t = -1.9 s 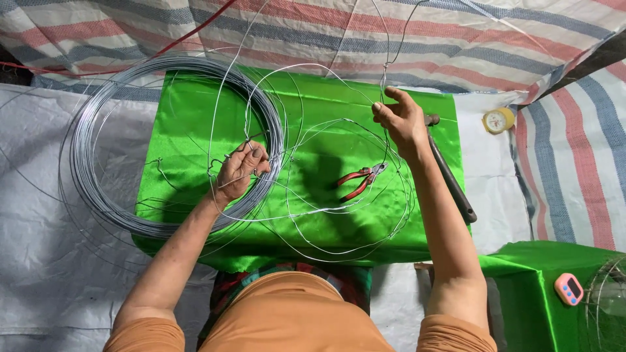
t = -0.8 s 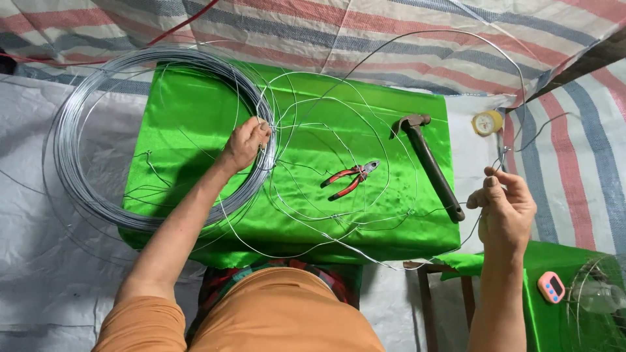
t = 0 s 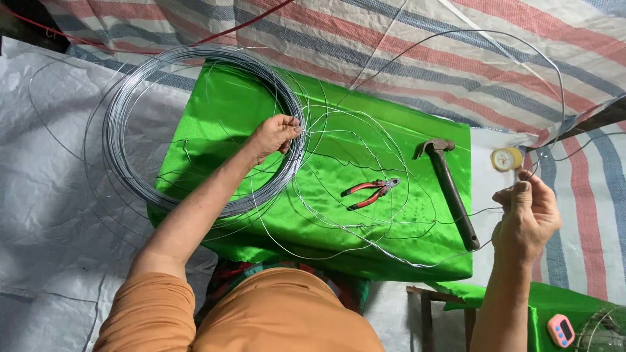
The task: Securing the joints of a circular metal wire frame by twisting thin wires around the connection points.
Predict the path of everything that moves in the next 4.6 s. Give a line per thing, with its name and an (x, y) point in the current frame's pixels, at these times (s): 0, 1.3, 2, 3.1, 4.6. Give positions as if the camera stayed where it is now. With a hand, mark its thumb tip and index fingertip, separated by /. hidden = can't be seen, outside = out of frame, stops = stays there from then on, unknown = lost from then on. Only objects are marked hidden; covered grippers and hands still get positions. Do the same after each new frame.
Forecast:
left hand: (299, 130)/(299, 125) (297, 135)/(303, 119) (294, 128)/(297, 117) (379, 236)/(388, 233) (324, 256)/(334, 242)
right hand: (524, 181)/(523, 173) (571, 210)/(530, 182) (425, 232)/(426, 216) (426, 233)/(425, 225) (418, 231)/(416, 223)

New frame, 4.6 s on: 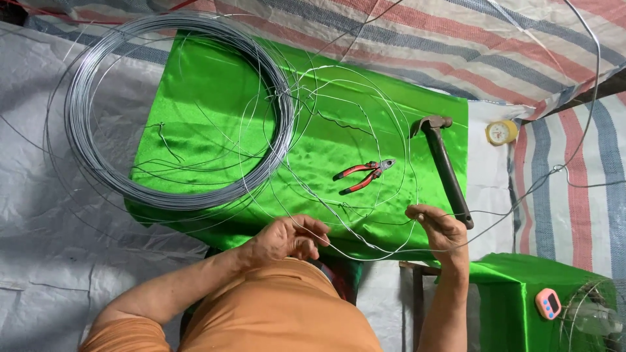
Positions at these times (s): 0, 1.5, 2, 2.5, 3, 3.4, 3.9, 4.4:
circular frame of loose silver wire loops: (386, 156) (383, 169) (386, 172) (386, 168) (385, 168) (386, 172) (393, 177) (418, 165)
left hand: (316, 248)/(326, 232) (311, 208)/(308, 208) (286, 206)/(281, 213) (286, 199)/(280, 199) (254, 169)/(256, 162) (278, 163)/(270, 151) (295, 169)/(294, 152) (321, 172)/(309, 152)
right hand: (413, 216)/(412, 208) (436, 221)/(435, 212) (463, 225)/(463, 217) (450, 220)/(449, 212) (453, 220)/(451, 213) (461, 234)/(460, 225) (472, 243)/(471, 237) (459, 231)/(458, 224)

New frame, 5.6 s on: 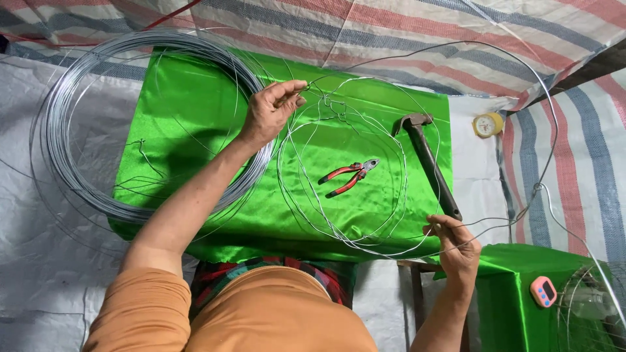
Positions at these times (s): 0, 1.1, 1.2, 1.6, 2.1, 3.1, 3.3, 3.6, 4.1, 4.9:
circular frame of loose silver wire loops: (391, 161) (386, 162) (387, 161) (384, 165) (386, 167) (385, 168) (385, 168) (384, 166) (378, 172) (377, 179)
left hand: (303, 99)/(303, 85) (305, 82)/(307, 80) (305, 81)/(307, 80) (305, 82)/(307, 81) (305, 83)/(307, 82) (307, 87)/(308, 83) (306, 86)/(308, 81) (303, 84)/(306, 79) (292, 98)/(298, 97) (293, 100)/(299, 103)
right hand: (437, 225)/(435, 218) (430, 239)/(439, 211) (429, 241)/(437, 211) (445, 218)/(446, 197) (457, 162)/(450, 154) (536, 196)/(519, 177) (524, 207)/(508, 185) (530, 214)/(513, 192) (514, 222)/(518, 205) (504, 231)/(512, 214)

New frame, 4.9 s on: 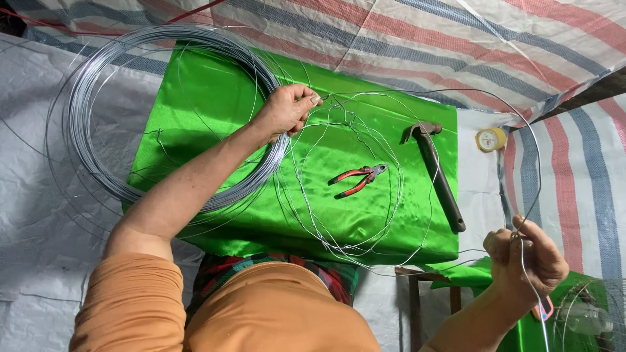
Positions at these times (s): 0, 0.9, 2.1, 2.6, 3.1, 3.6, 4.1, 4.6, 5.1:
circular frame of loose silver wire loops: (391, 181) (394, 175) (371, 188) (372, 185) (384, 186) (384, 183) (383, 193) stops
left hand: (314, 101)/(318, 104) (332, 74)/(331, 63) (346, 65)/(367, 74) (340, 80)/(364, 87) (267, 84)/(270, 83) (309, 193)/(315, 179) (299, 193)/(306, 182) stops
right hand: (513, 238)/(521, 222) (515, 235)/(528, 213) (484, 214)/(476, 196) (488, 194)/(487, 185) (502, 207)/(508, 194) (504, 209)/(509, 195) (487, 224)/(502, 201) (475, 213)/(476, 206) (399, 202)/(394, 192)

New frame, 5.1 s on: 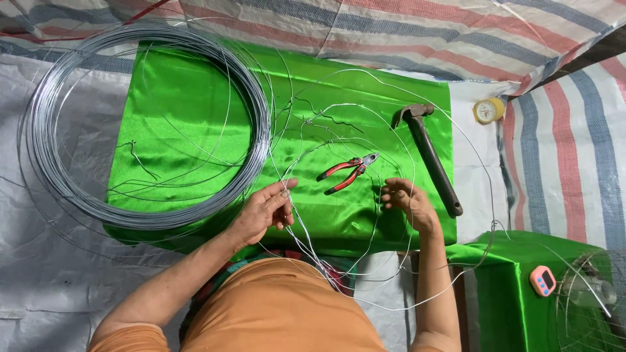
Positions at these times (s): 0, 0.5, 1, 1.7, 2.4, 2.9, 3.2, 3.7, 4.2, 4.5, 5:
circular frame of loose silver wire loops: (377, 186) (385, 194) (385, 197) (377, 177) (376, 170) (381, 179) (378, 178) (376, 181) (363, 166) (362, 166) (358, 161)
left hand: (287, 193)/(295, 183) (291, 196)/(299, 185) (291, 187)/(301, 177) (297, 181)/(297, 176) (301, 188)/(298, 172) (323, 215)/(321, 186) (323, 215)/(313, 187) (312, 207)/(306, 182) (290, 170)/(288, 139) stops
right hand: (393, 192)/(388, 180) (400, 184)/(397, 178) (405, 194)/(402, 189) (410, 192)/(406, 187) (402, 188)/(400, 184) (387, 199)/(401, 192) (403, 202)/(406, 198) (408, 202)/(409, 197) (391, 187)/(399, 182) (446, 176)/(448, 172) (344, 85)/(361, 82)

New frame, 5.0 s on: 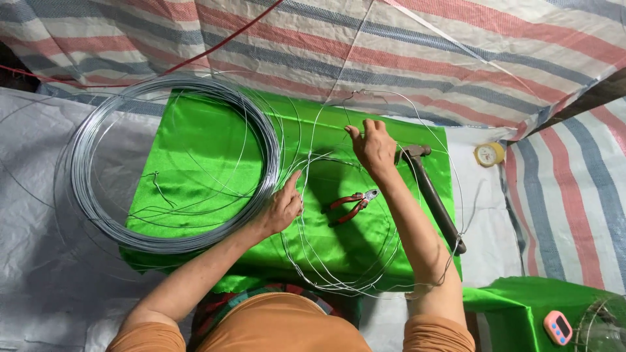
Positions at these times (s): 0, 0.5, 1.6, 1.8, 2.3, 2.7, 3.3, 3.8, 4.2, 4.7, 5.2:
left hand: (298, 199)/(300, 174) (293, 196)/(298, 174) (323, 192)/(309, 149) (298, 174)/(302, 155) (363, 94)/(370, 84) (385, 96)/(386, 99) (384, 100)/(385, 103) (388, 100)/(390, 103) (390, 100)/(389, 93) (335, 118)/(327, 117) (340, 160)/(344, 155)
right hand: (349, 128)/(364, 125) (345, 118)/(351, 126) (365, 121)/(364, 125) (363, 120)/(363, 124) (358, 123)/(360, 127) (339, 144)/(353, 122) (403, 131)/(402, 127) (422, 120)/(424, 101) (395, 104)/(395, 93) (398, 104)/(397, 97) (404, 106)/(402, 103)

